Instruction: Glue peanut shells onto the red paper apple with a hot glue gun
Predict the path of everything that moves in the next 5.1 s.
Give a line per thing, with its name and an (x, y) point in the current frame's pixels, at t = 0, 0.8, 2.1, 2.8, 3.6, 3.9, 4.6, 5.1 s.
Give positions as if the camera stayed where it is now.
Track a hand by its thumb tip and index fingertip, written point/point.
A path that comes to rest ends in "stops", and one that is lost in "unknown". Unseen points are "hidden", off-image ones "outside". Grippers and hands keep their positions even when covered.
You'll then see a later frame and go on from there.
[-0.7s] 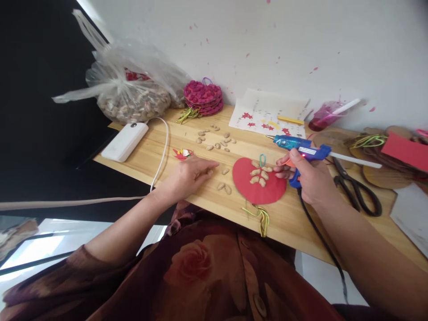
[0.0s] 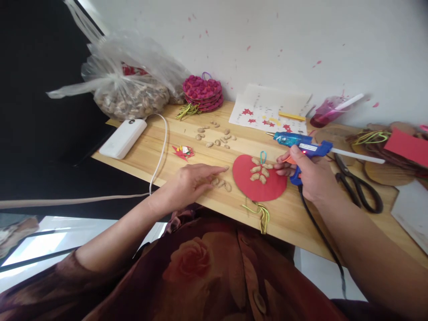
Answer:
left hand: (213, 183)/(226, 170) (206, 177)/(218, 164) (206, 167)/(213, 164) (194, 144)/(203, 139) (212, 179)/(216, 177) (209, 180)/(215, 179) (211, 180)/(208, 182) (213, 179)/(209, 182)

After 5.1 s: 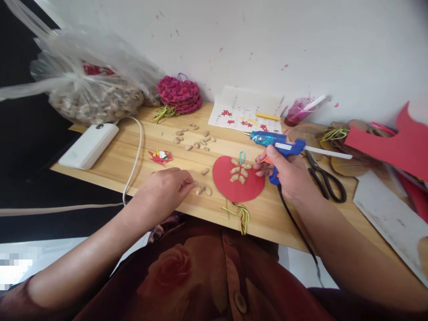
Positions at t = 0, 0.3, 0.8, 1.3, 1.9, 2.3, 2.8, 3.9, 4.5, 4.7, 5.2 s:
blue hot glue gun: (278, 145) (280, 144) (278, 160) (273, 167) (270, 168) (270, 166) (270, 165) (269, 168) (267, 173) (264, 175) (263, 175)
left hand: (192, 184)/(188, 187) (194, 181)/(190, 184) (209, 157)/(202, 170) (217, 158)/(210, 168) (216, 158)/(210, 168) (215, 160)/(211, 168) (214, 159)/(211, 168) (212, 159)/(208, 169) (209, 153)/(202, 166) stops
right hand: (266, 146)/(262, 158) (268, 146)/(263, 157) (264, 171)/(257, 177) (258, 178)/(253, 188) (256, 181)/(252, 187) (256, 178)/(252, 184) (256, 177)/(250, 182) (253, 179)/(251, 187) (251, 186)/(249, 188) (249, 189)/(247, 186) (249, 188)/(246, 186)

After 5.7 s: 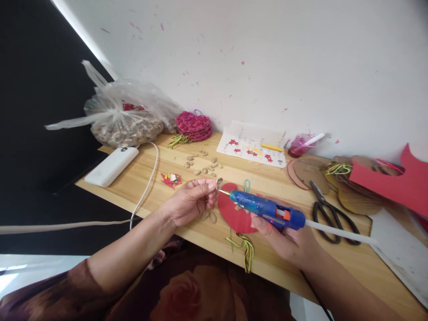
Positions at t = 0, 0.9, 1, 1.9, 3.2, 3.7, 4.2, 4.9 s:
blue hot glue gun: (267, 209) (274, 188) (276, 184) (271, 185) stops
peanut shell half: (219, 184) (221, 189) (231, 201) (241, 213) (239, 215) stops
left hand: (218, 184)/(211, 194) (221, 191)/(215, 194) (231, 204)/(224, 202) (238, 212)/(235, 214) (234, 207)/(235, 211) (237, 210)/(246, 215) (237, 210)/(244, 215) (238, 210)/(242, 216)
right hand: (253, 221)/(252, 217) (261, 194)/(258, 202) (263, 187)/(260, 196) (259, 187)/(257, 199) (258, 187)/(257, 199) (257, 187)/(256, 197) stops

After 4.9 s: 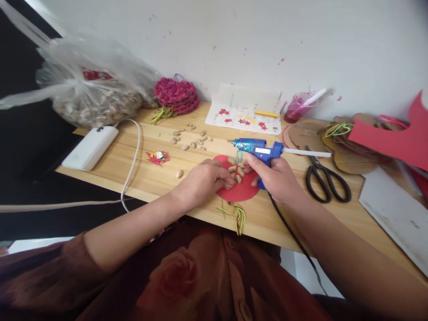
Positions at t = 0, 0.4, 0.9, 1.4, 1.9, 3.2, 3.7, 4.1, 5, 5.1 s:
blue hot glue gun: (259, 151) (261, 151) (262, 150) (264, 148) (266, 147) stops
left hand: (229, 181)/(233, 186) (194, 165)/(198, 166) (170, 170)/(169, 173) (173, 170)/(179, 169) (183, 167)/(189, 168) (167, 157)/(174, 158) (175, 162)/(182, 162) (192, 162)/(204, 166) (178, 172)/(185, 172) (181, 173)/(185, 175)
right hand: (245, 155)/(245, 165) (247, 153)/(247, 163) (246, 153)/(248, 162) (250, 153)/(250, 162) (251, 151)/(251, 163) (251, 151)/(251, 159) stops

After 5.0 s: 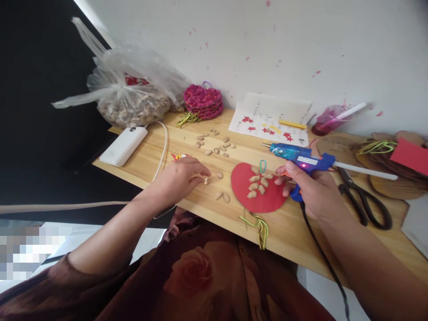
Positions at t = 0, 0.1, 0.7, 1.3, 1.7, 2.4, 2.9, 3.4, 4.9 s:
blue hot glue gun: (302, 160) (302, 159) (303, 159) (307, 164) (303, 167) (306, 181) (297, 185) (296, 186) (297, 180)
peanut shell half: (207, 181) (205, 178) (205, 178) hidden hidden (235, 173) (233, 168) (235, 170) (213, 178)
left hand: (203, 176)/(208, 177) (205, 178)/(209, 180) (209, 179)/(210, 179) (209, 179)/(206, 183) (210, 177)/(208, 181) (236, 176)/(232, 179) (231, 169)/(226, 179) (233, 170)/(229, 179) (209, 165)/(208, 167)
right hand: (285, 162)/(282, 172) (285, 163)/(282, 172) (287, 163)/(284, 171) (286, 167)/(282, 175) (285, 171)/(281, 178) (282, 189)/(275, 192) (277, 196)/(274, 203) (277, 195)/(277, 207) (278, 185)/(271, 186)

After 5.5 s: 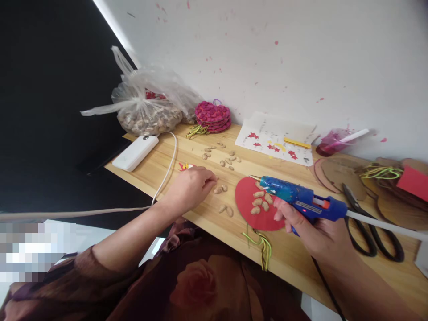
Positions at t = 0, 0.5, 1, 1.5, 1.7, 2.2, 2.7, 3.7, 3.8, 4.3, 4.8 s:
blue hot glue gun: (302, 199) (301, 199) (299, 201) (300, 203) (302, 207) (299, 207) stops
peanut shell half: (218, 190) (222, 188) (226, 187) (230, 185) (236, 184) (242, 186) (244, 188) (241, 186) stops
left hand: (212, 181)/(214, 185) (217, 188)/(214, 194) (216, 188)/(214, 194) (229, 189)/(226, 187) (236, 186)/(231, 190) (242, 189)/(238, 188) (244, 191)/(238, 197) (240, 188)/(236, 197) (240, 188)/(235, 196) (240, 189)/(234, 195) (238, 188)/(233, 194)
right hand: (281, 203)/(276, 206) (281, 204)/(276, 209) (277, 208)/(272, 207) (280, 210)/(274, 213) (282, 214)/(281, 225) (280, 214)/(279, 222) stops

